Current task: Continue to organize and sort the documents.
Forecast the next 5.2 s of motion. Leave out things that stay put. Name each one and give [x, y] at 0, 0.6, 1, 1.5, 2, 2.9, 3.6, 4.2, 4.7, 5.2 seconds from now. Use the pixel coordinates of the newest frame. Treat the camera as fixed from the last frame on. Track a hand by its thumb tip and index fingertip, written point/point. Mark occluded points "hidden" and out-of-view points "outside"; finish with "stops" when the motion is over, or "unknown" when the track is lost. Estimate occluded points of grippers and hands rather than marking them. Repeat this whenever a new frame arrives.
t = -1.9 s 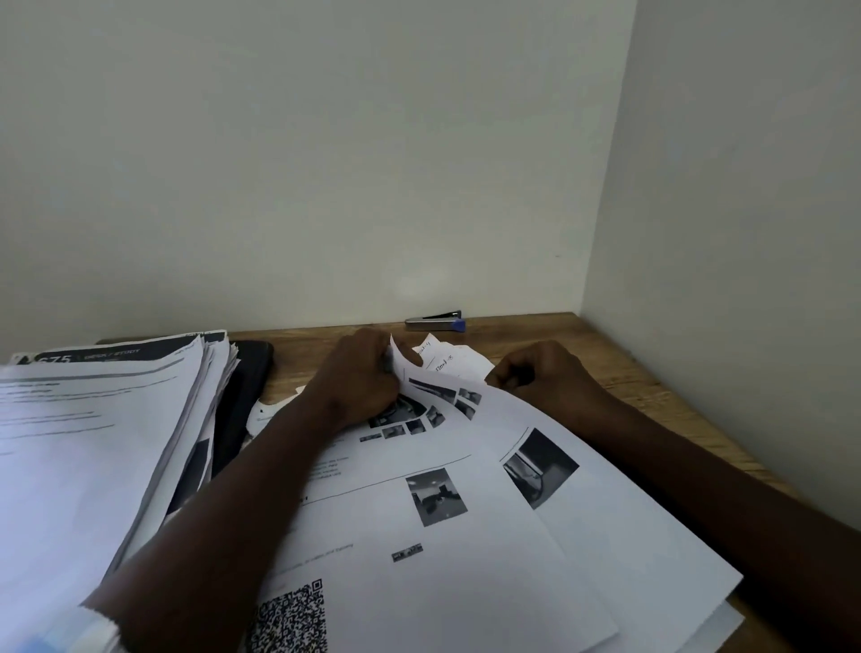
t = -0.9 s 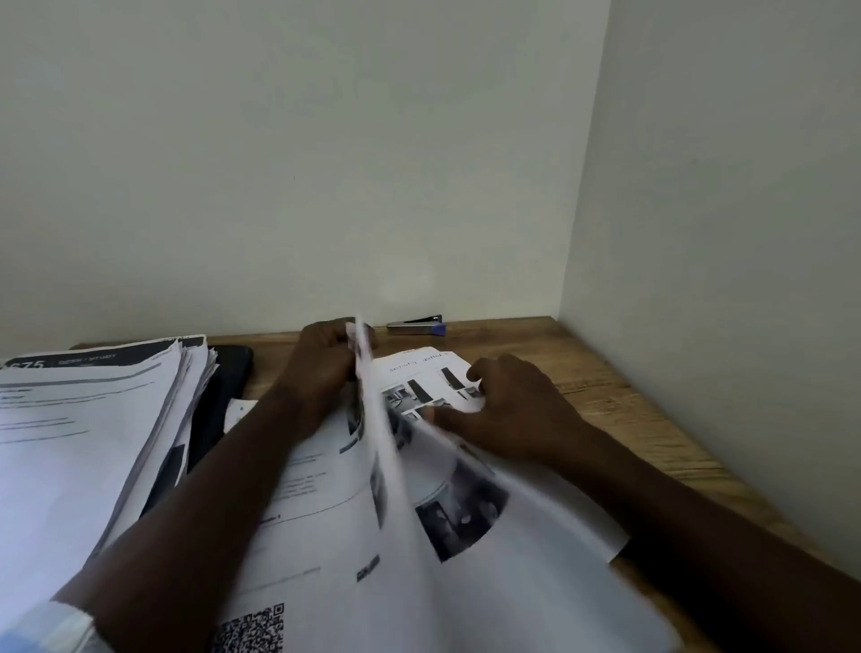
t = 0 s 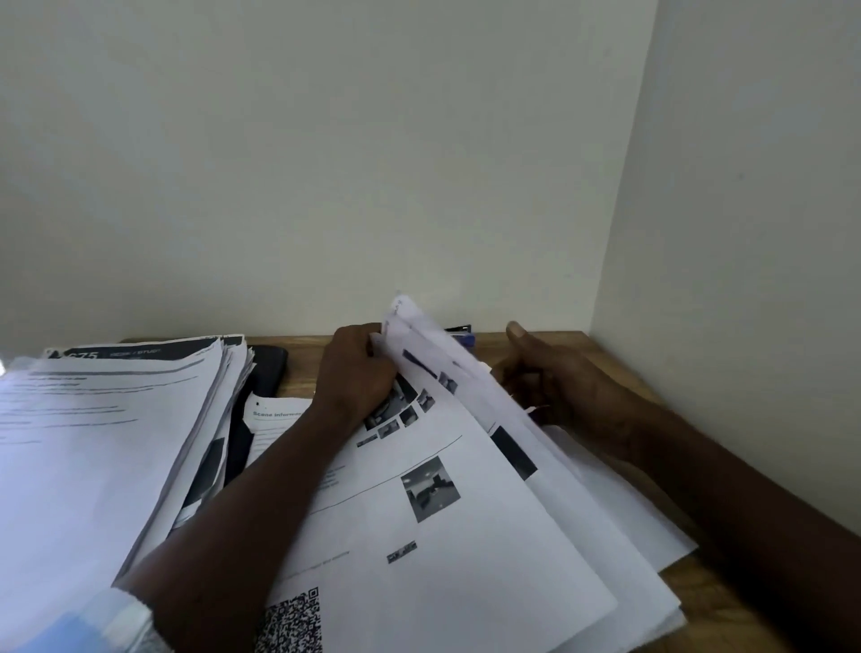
set of printed sheets with photos and QR code: [410, 505] [417, 509] [410, 515] [409, 510] [411, 510] [407, 500] [415, 477] [453, 298] [466, 275] [471, 291]
left hand: [374, 371]/[382, 376] [384, 375]/[388, 382] [426, 363]/[415, 370] [395, 373]/[411, 367] [378, 366]/[401, 372] [378, 368]/[385, 375] [428, 304]/[388, 295] [390, 284]/[369, 258] [381, 289]/[364, 272] [393, 333]/[357, 308]
right hand: [504, 327]/[490, 388] [493, 413]/[515, 402] [518, 407]/[498, 384] [523, 342]/[501, 373] [504, 416]/[512, 406] [512, 412]/[514, 384] [491, 404]/[485, 372] [545, 242]/[548, 211] [549, 297]/[561, 278] [543, 339]/[548, 320]

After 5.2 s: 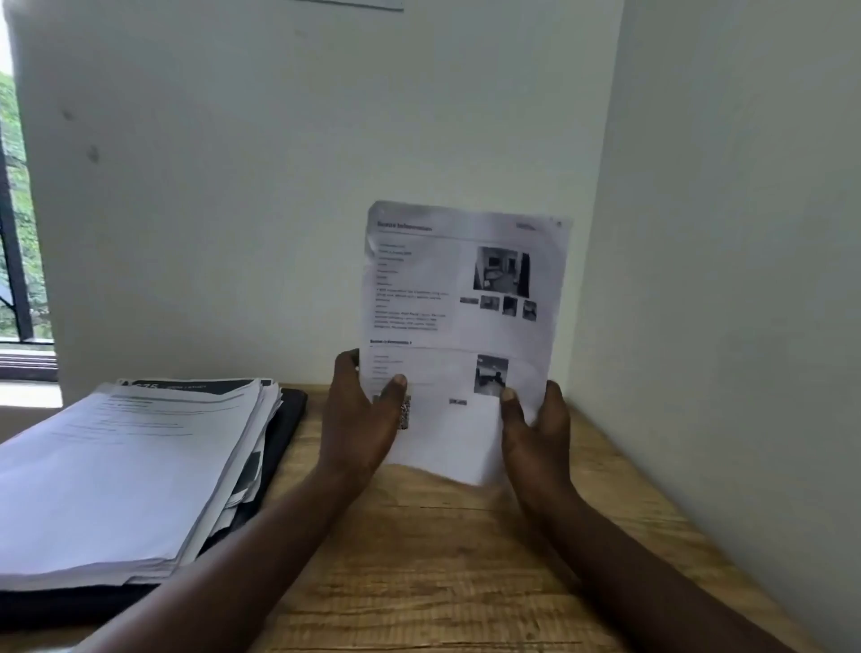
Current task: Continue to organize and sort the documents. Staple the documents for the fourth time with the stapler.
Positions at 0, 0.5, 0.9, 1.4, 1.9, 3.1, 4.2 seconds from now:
set of printed sheets with photos and QR code: [457, 347] [467, 332] [445, 426] [429, 466] [416, 487] [412, 501] [413, 492]
small blue and silver stapler: [442, 389] [442, 389] [442, 389] [442, 389] [442, 389] [465, 417] [456, 404]
left hand: [399, 375]/[374, 356] [380, 368]/[378, 349] [345, 413]/[351, 401] [330, 463]/[341, 448] [380, 389]/[360, 323] [457, 410]/[462, 408] [451, 395]/[458, 397]
right hand: [510, 385]/[515, 372] [523, 379]/[607, 378] [555, 393]/[562, 373] [517, 391]/[516, 399] [496, 423]/[491, 417] [494, 415]/[493, 414] [480, 404]/[488, 401]

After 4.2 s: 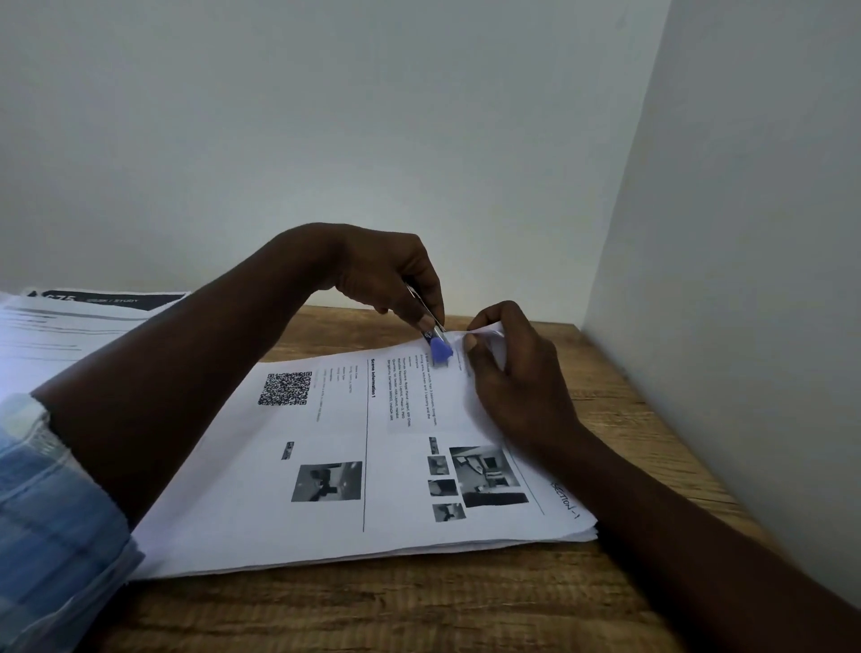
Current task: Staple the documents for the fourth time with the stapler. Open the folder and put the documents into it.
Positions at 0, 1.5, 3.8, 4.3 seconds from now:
set of printed sheets with photos and QR code: [369, 442] [364, 440] [481, 414] [272, 374]
thick stack of documents: [61, 343] [61, 343] [550, 464] [487, 481]
left hand: [428, 322]/[437, 325] [443, 319]/[428, 346] [204, 445]/[210, 396] [193, 412]/[150, 395]
right hand: [464, 335]/[475, 332] [457, 367]/[464, 359] [523, 430]/[528, 425] [242, 356]/[261, 336]

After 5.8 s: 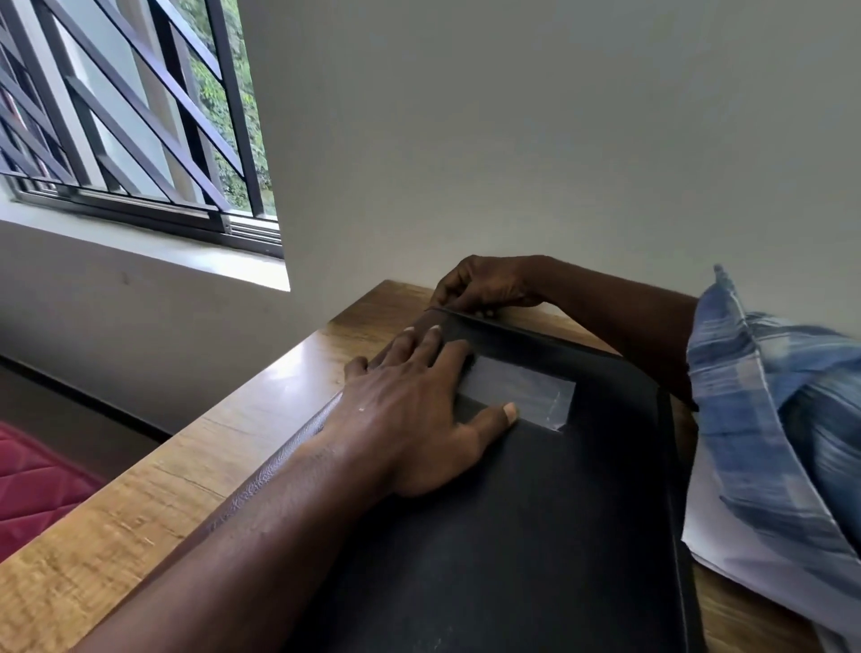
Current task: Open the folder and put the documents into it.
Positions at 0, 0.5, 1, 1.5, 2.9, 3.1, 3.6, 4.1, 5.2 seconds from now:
black zippered folder: [478, 518] [485, 529] [527, 547] outside hidden hidden hidden hidden hidden
left hand: [515, 404]/[475, 336] [507, 393]/[465, 326] [496, 377]/[453, 319] [517, 389]/[464, 326] [539, 407]/[459, 336] [539, 406]/[461, 360] [522, 406]/[452, 390] outside/[355, 515] outside/[361, 591]
right hand: [448, 315]/[435, 319] [548, 338]/[531, 342] [631, 378]/[618, 376] [667, 387]/[675, 415] outside outside outside outside outside

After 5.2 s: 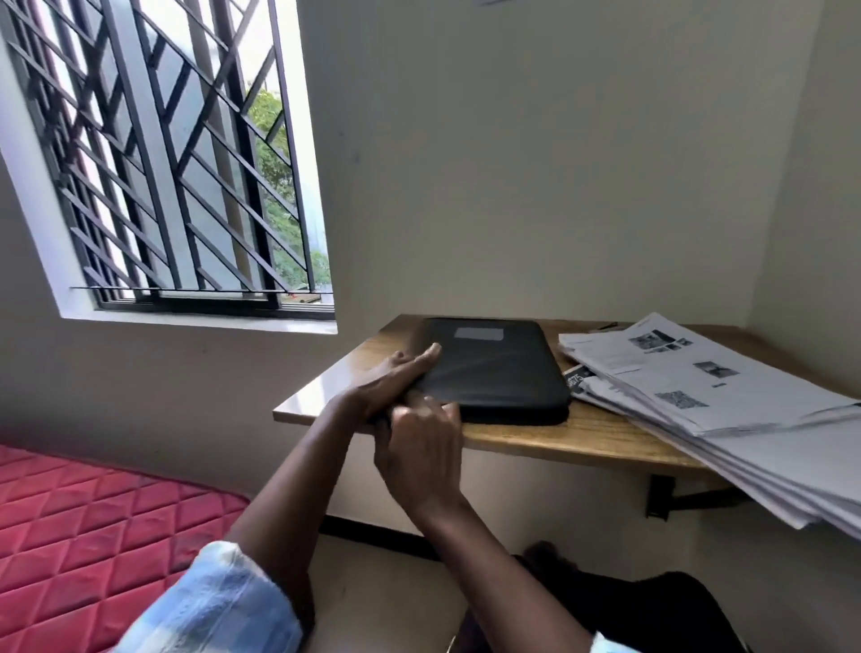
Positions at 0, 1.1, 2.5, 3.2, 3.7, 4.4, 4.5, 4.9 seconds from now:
set of printed sheets with photos and QR code: [686, 374] [686, 374] [700, 375] [640, 307] [484, 302] [449, 242] [447, 266] [438, 291]
black zippered folder: [471, 366] [442, 363] [435, 371] [446, 360] stops
left hand: [445, 349]/[432, 369] [319, 357]/[265, 335] [540, 386]/[520, 360] [541, 347]/[528, 340] [463, 312]/[467, 286] [414, 280]/[420, 264] [413, 295]/[419, 283] [398, 316]/[406, 304]
right hand: [387, 419]/[388, 423] [470, 423]/[486, 397] [616, 398]/[642, 383] [632, 307]/[622, 293] [487, 319]/[482, 313] [501, 262]/[498, 260] [493, 277]/[490, 273] [482, 299]/[480, 322]

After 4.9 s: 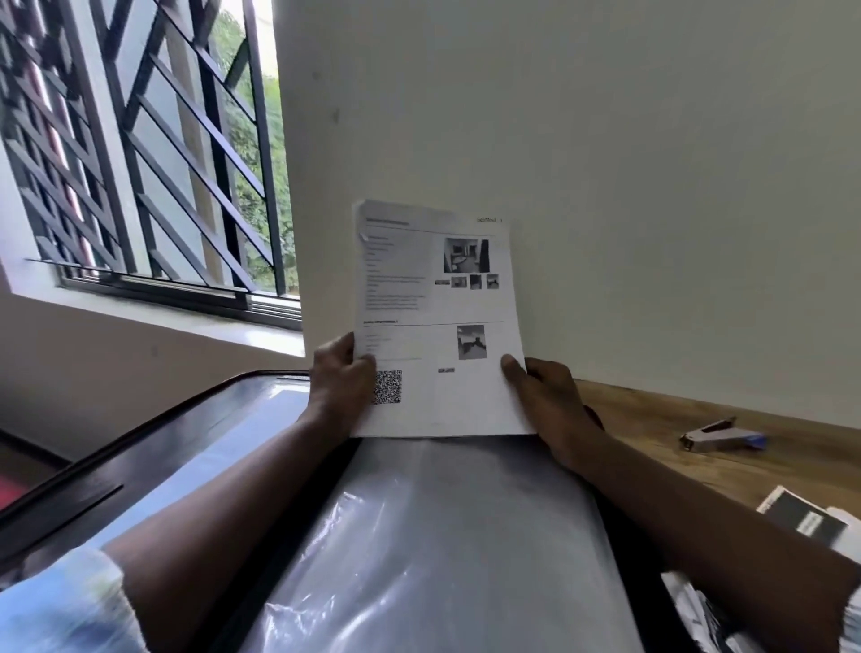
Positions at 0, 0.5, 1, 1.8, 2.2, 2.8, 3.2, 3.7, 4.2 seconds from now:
set of printed sheets with photos and QR code: [439, 323] [358, 220] [419, 263] [449, 326] [438, 313] [454, 357] [459, 359] [477, 362] [479, 368]
black zippered folder: [390, 539] [390, 539] [390, 539] [411, 521] [409, 520] [413, 532] [407, 538] [431, 541] [481, 569]
left hand: [363, 368]/[380, 346] [346, 303]/[345, 278] [396, 336]/[393, 326] [393, 369]/[403, 348] [422, 353]/[422, 324] [405, 380]/[412, 366] [396, 379]/[382, 367] [531, 367]/[567, 350] [508, 353]/[500, 360]
right hand: [504, 353]/[499, 387] [473, 413]/[477, 426] [476, 396]/[490, 399] [498, 384]/[501, 380] [481, 386]/[483, 388] [524, 381]/[519, 365] [523, 392]/[535, 372] [527, 369]/[555, 341] [572, 329]/[571, 338]

